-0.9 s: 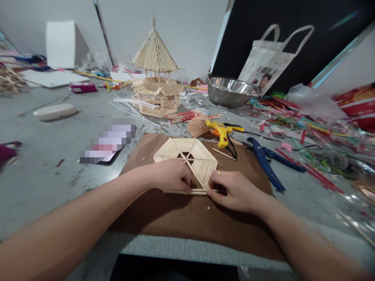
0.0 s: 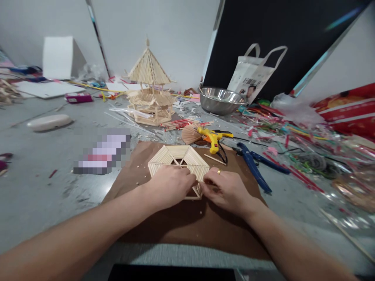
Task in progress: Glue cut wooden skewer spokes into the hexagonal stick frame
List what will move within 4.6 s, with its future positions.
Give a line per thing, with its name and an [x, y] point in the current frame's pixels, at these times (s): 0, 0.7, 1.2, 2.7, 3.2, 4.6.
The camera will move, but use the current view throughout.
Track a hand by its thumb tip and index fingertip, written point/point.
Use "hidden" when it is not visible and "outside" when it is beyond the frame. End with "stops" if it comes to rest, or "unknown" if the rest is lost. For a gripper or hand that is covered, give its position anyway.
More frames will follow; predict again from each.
wooden skewer: [198, 183] [194, 143] [194, 138] [202, 134] [213, 153] [202, 145]
dark blue cutting pliers: [252, 160] [250, 159] [289, 129] [213, 160] [205, 169] [201, 166]
left hand: [191, 184]/[187, 186] [182, 152]/[177, 164] [182, 149]/[181, 159] [186, 151]/[187, 161] [191, 165]/[188, 176] [191, 158]/[185, 169]
right hand: [203, 183]/[206, 184] [247, 165]/[253, 165] [270, 143]/[275, 145] [218, 174]/[214, 152] [213, 184]/[205, 160] [206, 179]/[204, 175]

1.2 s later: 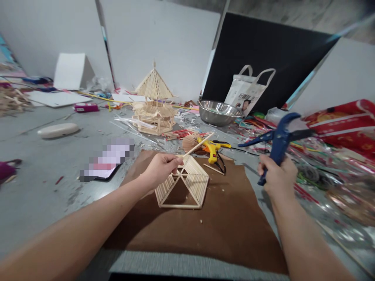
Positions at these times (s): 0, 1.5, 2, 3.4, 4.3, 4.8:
wooden skewer: [195, 148] [202, 146] [213, 163] [202, 156] [200, 157] [207, 154]
dark blue cutting pliers: [279, 143] [212, 170] [205, 178] [201, 175] [200, 175] [204, 174]
left hand: [184, 159]/[182, 168] [188, 161]/[188, 170] [192, 174]/[189, 184] [192, 167]/[186, 178] [189, 168]/[190, 174] [194, 167]/[196, 172]
right hand: [263, 155]/[269, 157] [217, 183]/[213, 162] [212, 193]/[205, 169] [206, 188]/[204, 184] [206, 188]/[205, 186] [210, 189]/[203, 175]

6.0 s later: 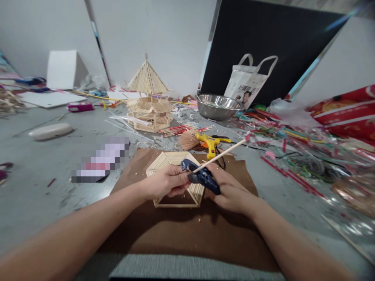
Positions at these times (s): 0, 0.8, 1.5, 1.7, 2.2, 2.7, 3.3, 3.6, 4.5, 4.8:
wooden skewer: [211, 161] [210, 162] [212, 164] [212, 163] [198, 150] [193, 153] [201, 150] [198, 146] [193, 168] [192, 172]
dark blue cutting pliers: [202, 176] [204, 179] [204, 177] [205, 177] [199, 169] [195, 172] [203, 166] [224, 147] [251, 165] [251, 165]
left hand: [192, 176]/[184, 189] [190, 178]/[185, 189] [193, 175]/[189, 183] [193, 176]/[189, 182] [188, 162]/[184, 170] [185, 162]/[182, 170] [186, 168]/[184, 174] [183, 162]/[184, 172] [187, 170]/[183, 177] [191, 175]/[186, 183]
right hand: [210, 192]/[199, 169] [213, 195]/[201, 180] [210, 192]/[200, 167] [212, 194]/[200, 173] [204, 186]/[199, 179] [203, 189]/[199, 186] [210, 181]/[200, 152] [223, 159]/[233, 138] [205, 171]/[199, 160] [198, 177]/[196, 172]

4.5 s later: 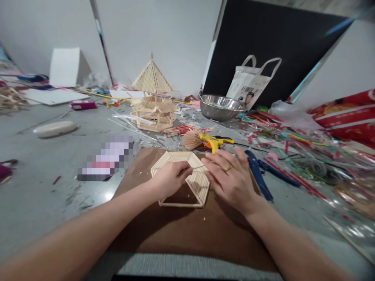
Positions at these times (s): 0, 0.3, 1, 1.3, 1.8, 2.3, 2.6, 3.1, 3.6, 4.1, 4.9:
wooden skewer: [198, 168] [197, 172] [202, 188] [194, 176] [194, 184] [191, 194] [186, 199] [186, 203] [186, 203] [186, 203] [183, 186]
wooden skewer piece: hidden hidden hidden [217, 178] [238, 187] stops
left hand: [192, 170]/[188, 177] [196, 175]/[190, 183] [202, 190]/[196, 199] [195, 179]/[196, 183] [196, 186]/[192, 189] [187, 196]/[185, 199] [182, 199]/[180, 203] [184, 202]/[179, 205] [183, 203]/[180, 205] [184, 205]/[179, 203] [186, 188]/[183, 190]
right hand: [211, 172]/[205, 160] [203, 178]/[201, 172] [205, 187]/[205, 190] [218, 178]/[216, 179] [201, 188]/[198, 186] [202, 194]/[200, 197] [201, 197]/[197, 198] [204, 198]/[195, 201] [205, 199]/[195, 203] [207, 200]/[195, 205] [233, 151]/[230, 151]

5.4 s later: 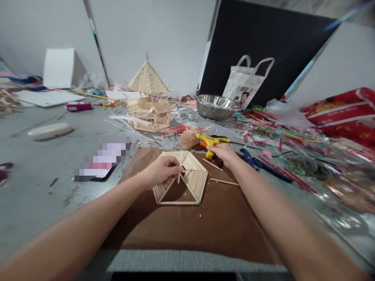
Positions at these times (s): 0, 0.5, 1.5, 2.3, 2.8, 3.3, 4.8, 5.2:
wooden skewer: [180, 169] [177, 158] [172, 153] [173, 154] [182, 164] [185, 173] [177, 186] [177, 192]
yellow hot glue gun: [209, 142] [230, 140] [218, 168] [218, 168] [220, 164] [224, 158] stops
left hand: [185, 169]/[179, 172] [182, 160]/[177, 164] [175, 151]/[172, 158] [176, 152]/[173, 159] [185, 164]/[180, 169] [188, 172]/[185, 178] [181, 185]/[179, 189] [178, 190]/[176, 195]
right hand: [207, 147]/[210, 150] [226, 149]/[224, 150] [210, 173]/[206, 168] [211, 174]/[207, 166] unknown

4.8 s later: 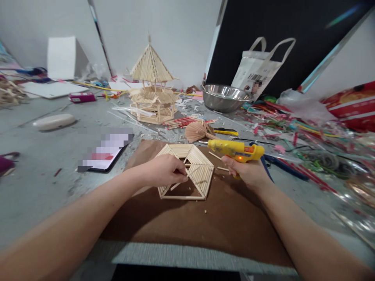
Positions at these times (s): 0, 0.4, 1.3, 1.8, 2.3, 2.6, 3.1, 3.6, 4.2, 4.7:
wooden skewer: [182, 180] [181, 187] [185, 191] [185, 194] stops
left hand: [186, 179]/[184, 183] [182, 184]/[181, 190] [183, 192]/[185, 195] [183, 194]/[184, 198] [183, 193]/[182, 201] [184, 194]/[184, 200] stops

